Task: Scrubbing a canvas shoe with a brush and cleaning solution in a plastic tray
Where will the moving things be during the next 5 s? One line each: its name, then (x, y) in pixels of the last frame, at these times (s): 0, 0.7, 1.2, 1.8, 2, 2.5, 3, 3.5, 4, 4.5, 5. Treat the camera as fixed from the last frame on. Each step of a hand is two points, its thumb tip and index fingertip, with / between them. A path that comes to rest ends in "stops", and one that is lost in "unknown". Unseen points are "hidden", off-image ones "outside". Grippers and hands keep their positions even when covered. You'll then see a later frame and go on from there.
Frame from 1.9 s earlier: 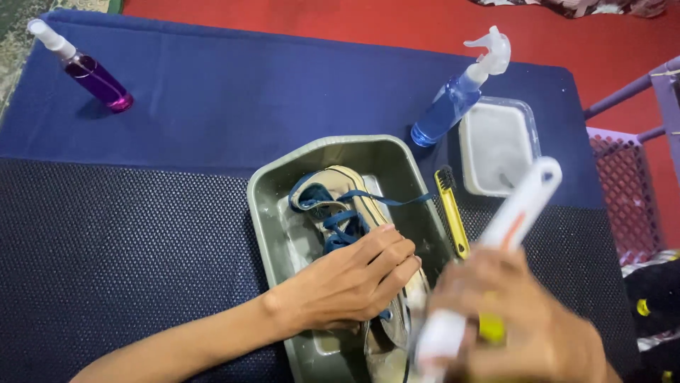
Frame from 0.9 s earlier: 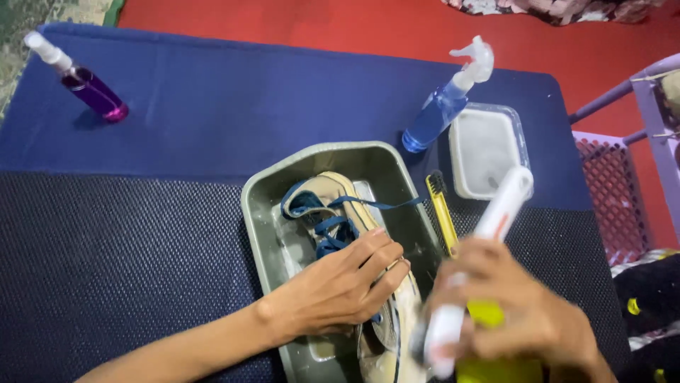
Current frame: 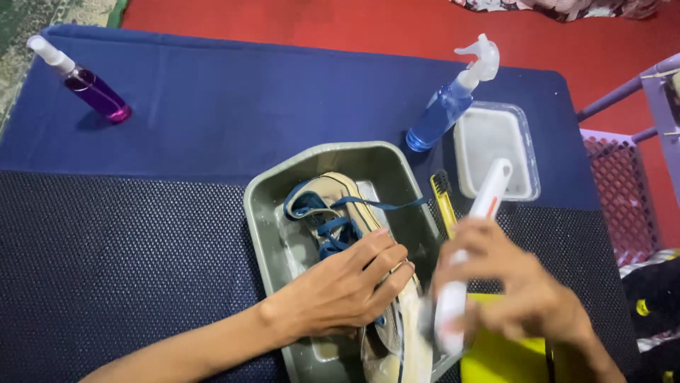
beige canvas sneaker with blue laces: (367, 274) (365, 275) (368, 275) (366, 275) (365, 276) (364, 276) (366, 275) (368, 276) (369, 276) (366, 274) (367, 255)
white scrub brush with orange stripe: (473, 255) (474, 282) (473, 279) (476, 261) (468, 278) (468, 267) (466, 257) (464, 238) (475, 267) (498, 309) (524, 328)
left hand: (390, 286)/(409, 265) (390, 287)/(408, 264) (392, 288)/(408, 265) (390, 282)/(412, 260) (391, 285)/(416, 260) (384, 289)/(410, 278) (383, 287)/(407, 277) (391, 287)/(395, 282) (383, 289)/(410, 275) (385, 280)/(415, 264) (348, 295)/(415, 230)
right hand: (447, 326)/(477, 310) (451, 378)/(468, 380) (441, 355)/(428, 375) (432, 324)/(415, 331) (444, 352)/(400, 370) (450, 361)/(467, 366) (477, 334)/(433, 343) (454, 285)/(422, 294) (488, 365)/(444, 363) (470, 374)/(444, 370) (449, 372)/(433, 358)

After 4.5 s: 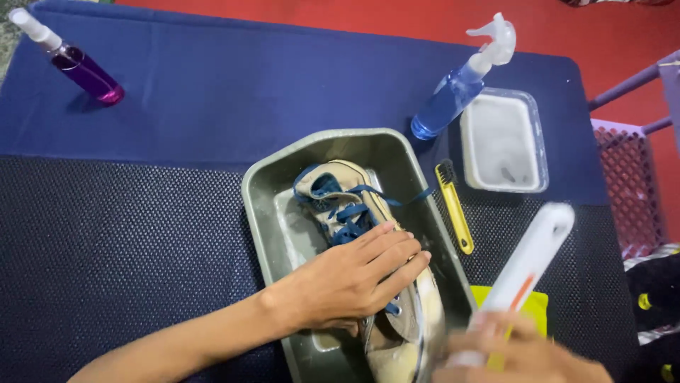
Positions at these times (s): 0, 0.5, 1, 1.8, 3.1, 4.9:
beige canvas sneaker with blue laces: (372, 267) (372, 247) (376, 242) (374, 244) (364, 243) (364, 243)
white scrub brush with orange stripe: (506, 302) (535, 323) (538, 345) (512, 329) (498, 290) (538, 316)
left hand: (392, 273)/(423, 257) (352, 286)/(423, 221) (351, 317)/(422, 225) (350, 314)/(415, 219) (350, 306)/(414, 218) (352, 307)/(411, 218)
right hand: (475, 367)/(449, 362) (455, 367)/(439, 352) (452, 366)/(434, 344) (437, 339)/(436, 358) (464, 360)/(432, 358) (460, 359)/(453, 352)

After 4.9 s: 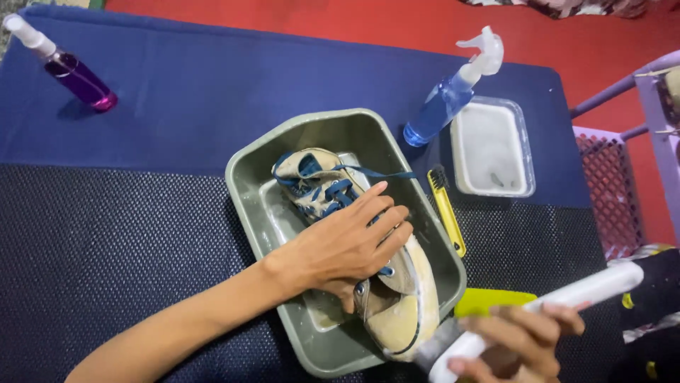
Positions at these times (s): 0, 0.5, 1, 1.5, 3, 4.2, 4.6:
beige canvas sneaker with blue laces: (361, 248) (363, 246) (362, 246) (364, 249) (363, 249) (370, 242) (370, 234)
white scrub brush with orange stripe: (531, 316) (548, 363) (528, 330) (512, 311) (477, 223) (499, 236) (516, 275)
left hand: (350, 311)/(408, 222) (355, 301)/(411, 223) (348, 310)/(409, 222) (350, 313)/(409, 222) (349, 308)/(407, 220) (364, 314)/(392, 237) (388, 309)/(390, 233)
right hand: (457, 361)/(450, 354) (457, 370)/(463, 343) (443, 342)/(461, 331) (459, 345)/(461, 312) (451, 278)/(428, 276) (457, 302)/(421, 284) (457, 304)/(420, 298)

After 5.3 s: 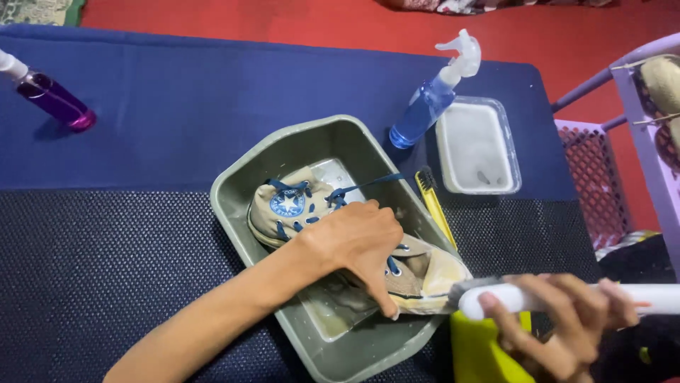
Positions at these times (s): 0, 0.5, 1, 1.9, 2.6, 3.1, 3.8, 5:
beige canvas sneaker with blue laces: (356, 247) (356, 244) (350, 240) (381, 260) (381, 255) (379, 254) (377, 253) (391, 252)
white scrub brush with orange stripe: (574, 300) (570, 314) (549, 308) (606, 309) (544, 335) (563, 309) (543, 322) (558, 322)
left hand: (391, 321)/(363, 253) (398, 315)/(358, 255) (394, 304)/(358, 253) (394, 324)/(395, 260) (396, 312)/(408, 252) (395, 313)/(415, 242) (392, 308)/(412, 240) (378, 304)/(432, 244)
right hand: (478, 307)/(485, 315) (491, 322)/(473, 312) (486, 302)/(457, 292) (536, 302)/(522, 314) (468, 306)/(455, 303) (482, 310)/(450, 289) (465, 300)/(441, 300) (477, 320)/(463, 301)

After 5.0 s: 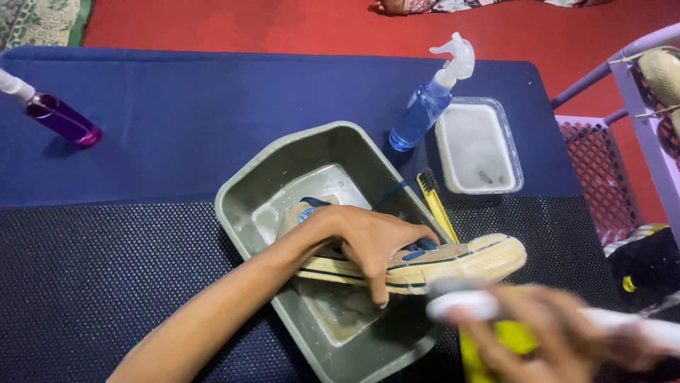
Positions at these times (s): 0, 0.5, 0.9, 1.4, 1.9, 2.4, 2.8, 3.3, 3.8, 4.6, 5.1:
white scrub brush with orange stripe: (563, 321) (528, 323) (555, 295) (531, 293) (516, 296) (546, 291) (526, 311) (571, 301) (567, 326) (569, 346) (609, 323)
left hand: (382, 309)/(434, 246) (381, 298)/(429, 248) (380, 314)/(430, 241) (380, 318)/(429, 244) (376, 314)/(428, 246) (377, 320)/(427, 244) (377, 315)/(426, 249) (378, 320)/(427, 244) (383, 325)/(428, 247) (384, 326)/(427, 246) (390, 340)/(427, 248)
right hand: (482, 321)/(467, 303) (417, 302)/(396, 296) (473, 302)/(430, 281) (445, 307)/(415, 285) (431, 301)/(388, 296) (498, 312)/(434, 286) (436, 303)/(400, 301) (512, 330)/(471, 289) (496, 322)/(470, 304) (479, 345)/(478, 330) (505, 334)/(507, 333)

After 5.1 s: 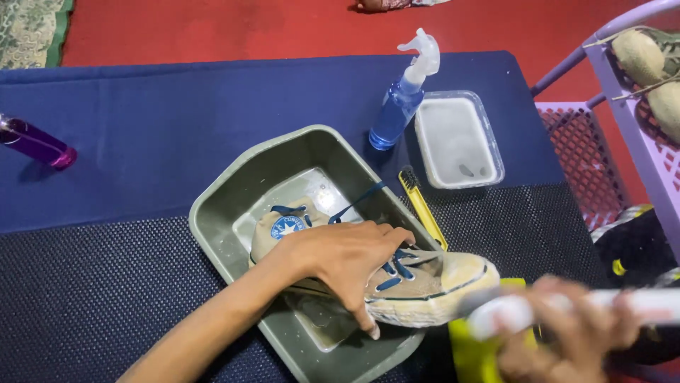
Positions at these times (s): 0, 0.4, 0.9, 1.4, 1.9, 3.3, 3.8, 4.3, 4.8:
beige canvas sneaker with blue laces: (368, 268) (367, 268) (359, 267) (353, 262) (349, 262) (342, 259) stops
white scrub brush with orange stripe: (586, 311) (560, 342) (548, 342) (573, 322) (555, 328) (537, 265) (515, 228) (466, 231) (439, 228)
left hand: (372, 343)/(408, 246) (370, 341)/(396, 245) (358, 346)/(383, 247) (349, 311)/(375, 248) (343, 294)/(370, 250) (343, 287)/(368, 243) (343, 285)/(368, 242) (341, 276)/(369, 243) (342, 279)/(368, 244)
right hand: (488, 328)/(487, 328) (471, 326)/(469, 334) (439, 345)/(434, 332) (475, 340)/(470, 330) (473, 344)/(457, 323) (446, 298)/(435, 299) (460, 282)/(410, 280) (453, 285)/(411, 284) (460, 292)/(393, 295)

